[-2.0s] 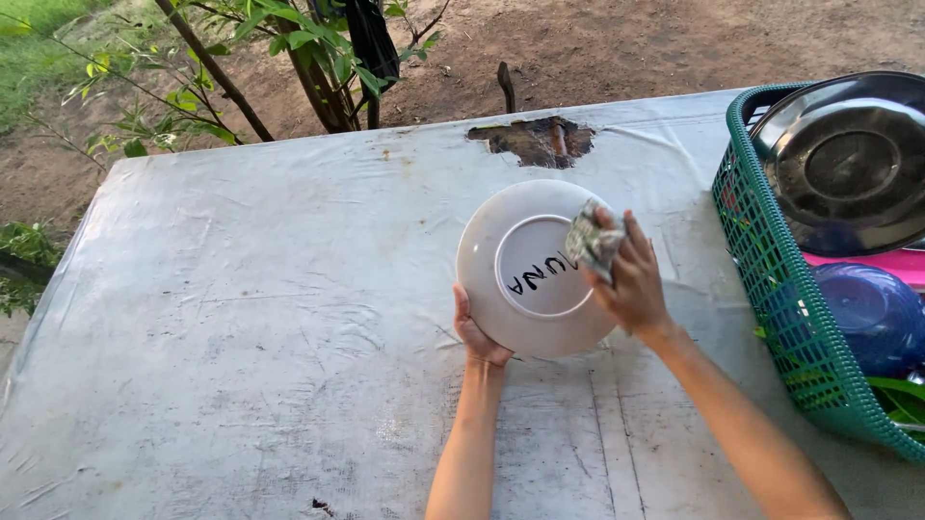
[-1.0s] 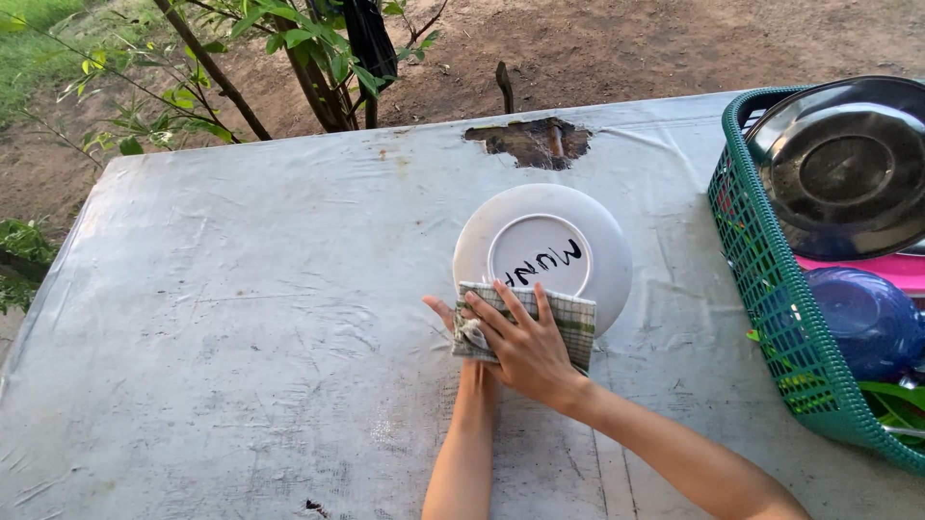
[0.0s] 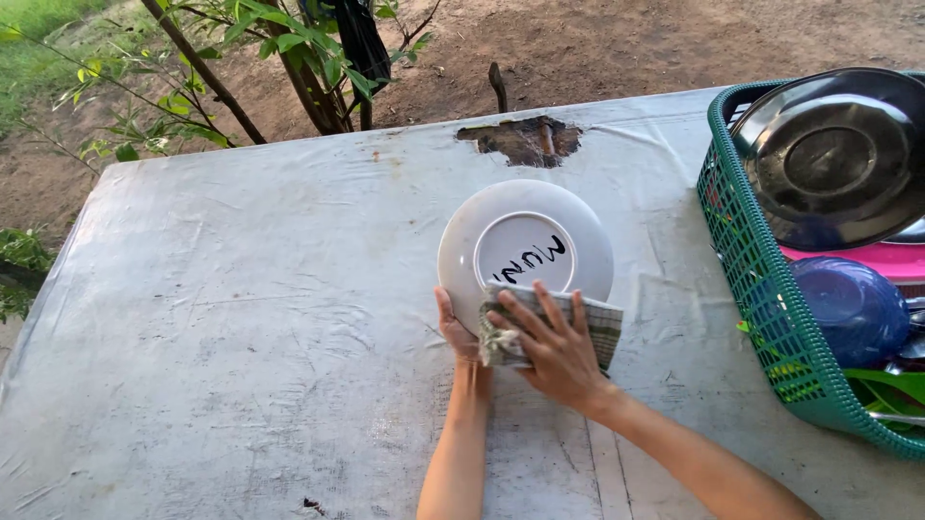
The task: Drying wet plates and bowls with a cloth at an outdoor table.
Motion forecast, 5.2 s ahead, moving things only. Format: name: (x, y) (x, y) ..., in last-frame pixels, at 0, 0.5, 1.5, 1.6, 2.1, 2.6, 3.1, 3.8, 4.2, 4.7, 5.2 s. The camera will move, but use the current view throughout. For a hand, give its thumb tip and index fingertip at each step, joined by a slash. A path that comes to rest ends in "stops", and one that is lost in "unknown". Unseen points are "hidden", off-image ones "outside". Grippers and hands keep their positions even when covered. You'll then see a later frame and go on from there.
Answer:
blue striped plate with white underside: (525, 263) (549, 293) (512, 264) (517, 262) (517, 272) (511, 274) (531, 287) (509, 276) (419, 253) (380, 257) (388, 263)
checkered dish cloth: (549, 328) (555, 238) (616, 285) (617, 282) (543, 326) (571, 279) (506, 280) (611, 259) (515, 245) (465, 253) (489, 248)
left hand: (436, 299)/(471, 276) (457, 290)/(499, 270) (422, 296)/(456, 262) (427, 293)/(464, 261) (432, 309)/(498, 283) (437, 294)/(486, 259) (433, 299)/(488, 265) (412, 288)/(465, 254) (347, 246)/(374, 245) (318, 260)/(318, 261) (321, 265)/(314, 259)
right hand: (501, 359)/(492, 318) (499, 254)/(501, 210) (612, 248)/(574, 258) (597, 256)/(578, 258) (528, 331)/(510, 307) (543, 300)/(543, 258) (465, 308)/(462, 255) (590, 252)/(594, 246) (497, 235)/(503, 229) (454, 242)/(459, 234) (476, 241)/(491, 222)

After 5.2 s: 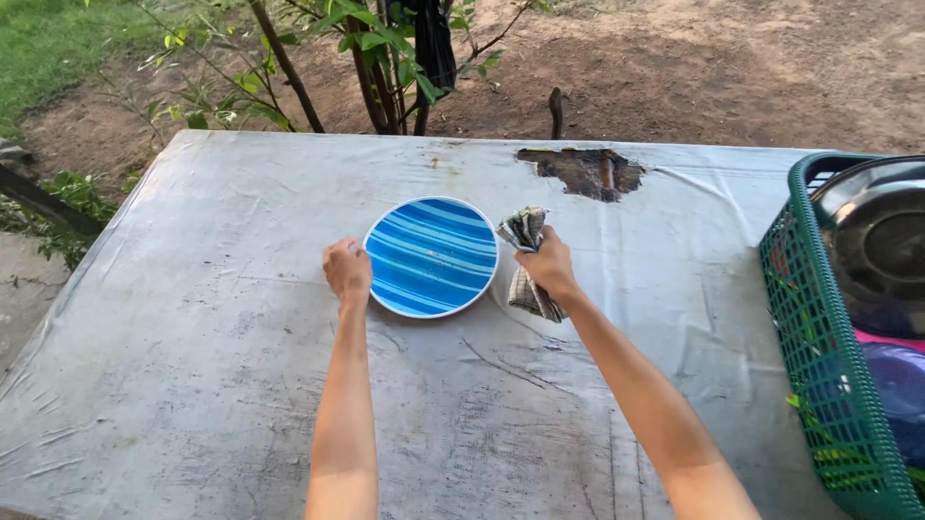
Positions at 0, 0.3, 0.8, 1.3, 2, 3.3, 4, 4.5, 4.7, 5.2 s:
blue striped plate with white underside: (429, 257) (451, 251) stops
checkered dish cloth: (529, 260) (691, 173) outside outside (671, 358) (604, 283) (612, 289) (593, 333) (597, 318) (585, 306)
stainless steel plate: (885, 246) (885, 246) (850, 233) (843, 219) (642, 244) (599, 282) (626, 300) (614, 292) (620, 291) (614, 274)
left hand: (359, 247)/(354, 241) (478, 206)/(474, 198) (813, 233)/(810, 217) (839, 245)/(835, 217) (542, 252)/(611, 232) (534, 288)/(566, 274) (542, 289)/(589, 280) (517, 305)/(556, 293) (528, 293)/(575, 280) (521, 282)/(559, 261)
right hand: (518, 251)/(535, 235) (672, 161)/(671, 156) outside outside (666, 335)/(669, 322) (556, 283)/(569, 248) (571, 293)/(577, 248) (541, 355)/(541, 298) (548, 335)/(548, 284) (536, 319)/(539, 272)

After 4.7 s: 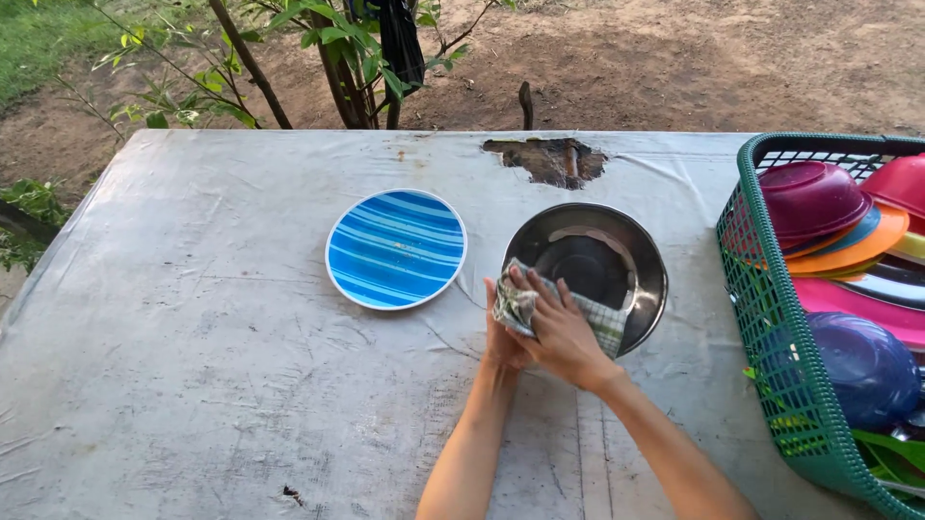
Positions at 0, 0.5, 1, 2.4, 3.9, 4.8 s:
checkered dish cloth: (556, 311) (544, 299) (622, 288) (567, 266) (562, 286) (564, 277)
stainless steel plate: (585, 282) (579, 264) (565, 254) (586, 281) (573, 269) (604, 289)
left hand: (490, 288)/(535, 274) (483, 278)/(519, 255) (493, 266)/(532, 248) (543, 313)/(556, 287) (524, 323)/(539, 294) (542, 321)/(561, 299)
right hand: (509, 330)/(508, 279) (497, 314)/(498, 267) (587, 303)/(593, 264) (524, 277)/(523, 232) (515, 293)/(523, 248) (514, 289)/(514, 239)

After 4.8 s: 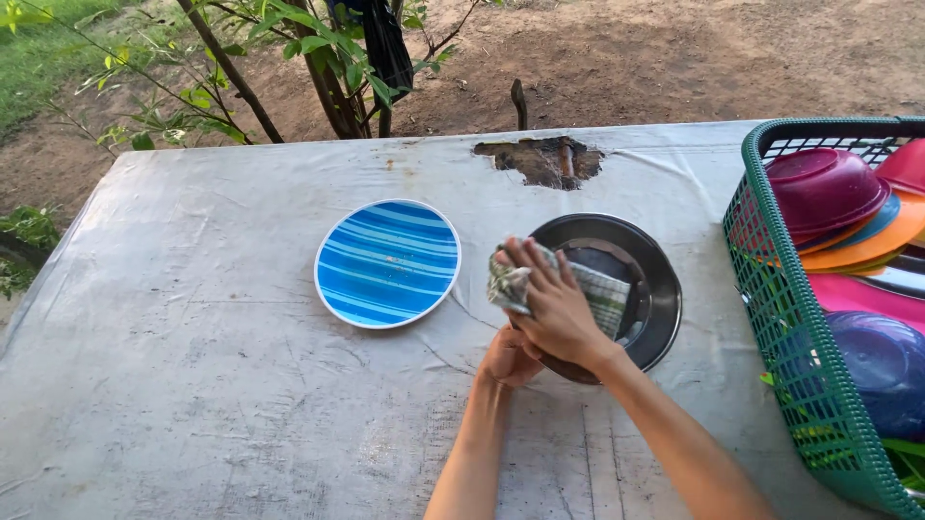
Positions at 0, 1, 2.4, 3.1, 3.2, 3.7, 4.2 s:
checkered dish cloth: (554, 289) (541, 296) (570, 321) (549, 307) (555, 317) (617, 262) (524, 319)
stainless steel plate: (598, 298) (571, 274) (547, 268) (542, 266) (536, 262) (573, 275) (557, 270)
left hand: (535, 334)/(554, 310) (468, 291)/(514, 265) (483, 285)/(528, 269) (473, 288)/(510, 270) (468, 288)/(510, 278) (497, 286)/(545, 270) (450, 305)/(482, 274)
right hand: (502, 304)/(500, 252) (488, 320)/(487, 262) (558, 316)/(578, 277) (498, 336)/(497, 277) (520, 347)/(502, 292) (559, 269)/(574, 214) (472, 346)/(468, 283)

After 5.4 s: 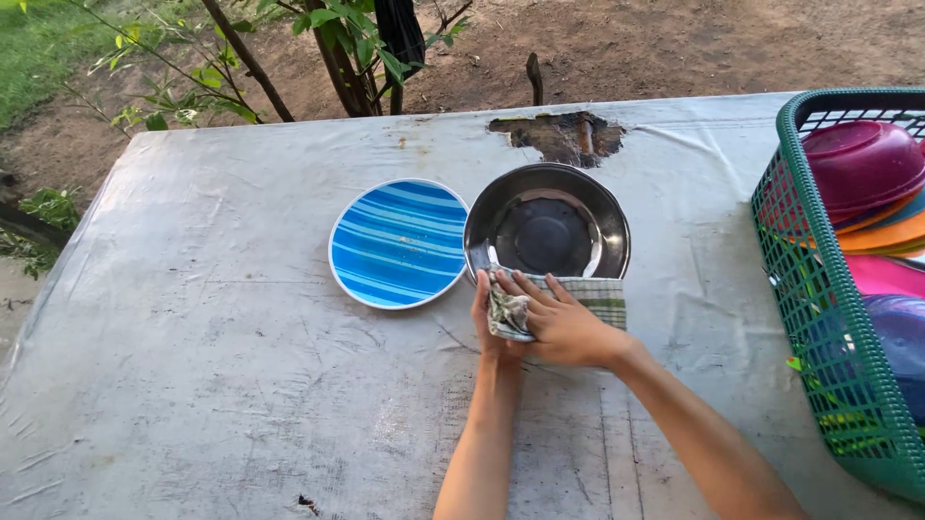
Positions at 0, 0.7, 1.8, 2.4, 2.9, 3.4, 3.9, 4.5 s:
checkered dish cloth: (555, 308) (579, 264) (693, 229) (677, 242) (632, 254) (556, 295) (603, 255) (577, 329)
stainless steel plate: (546, 241) (599, 262) (600, 263) (584, 255) (563, 257) (580, 275) (589, 284) (577, 263)
left hand: (472, 278)/(501, 273) (513, 274)/(553, 255) (513, 273)/(559, 259) (511, 279)/(560, 262) (482, 287)/(514, 263) (484, 288)/(515, 266) (489, 272)/(531, 259) (482, 268)/(526, 256)
right hand: (507, 349)/(495, 286) (526, 280)/(531, 224) (668, 216)/(669, 200) (719, 196)/(680, 213) (623, 209)/(635, 195) (493, 314)/(495, 269) (536, 228)/(555, 201) (528, 354)/(533, 331)

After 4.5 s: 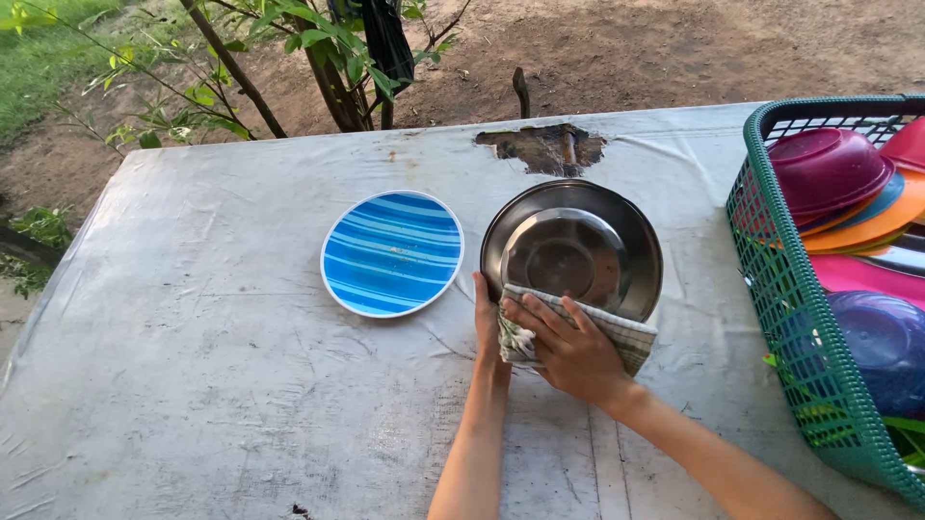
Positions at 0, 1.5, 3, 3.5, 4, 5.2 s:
checkered dish cloth: (572, 329) (622, 262) (564, 258) (584, 334) (614, 247) (673, 266)
left hand: (478, 271)/(521, 259) (480, 269)/(510, 252) (485, 270)/(512, 256) (474, 271)/(506, 256) (480, 268)/(511, 253) (473, 269)/(501, 252)
right hand: (525, 355)/(530, 331) (588, 251)/(603, 212) (505, 271)/(509, 227) (555, 376)/(528, 336) (558, 237)/(569, 201) (697, 215)/(655, 215)

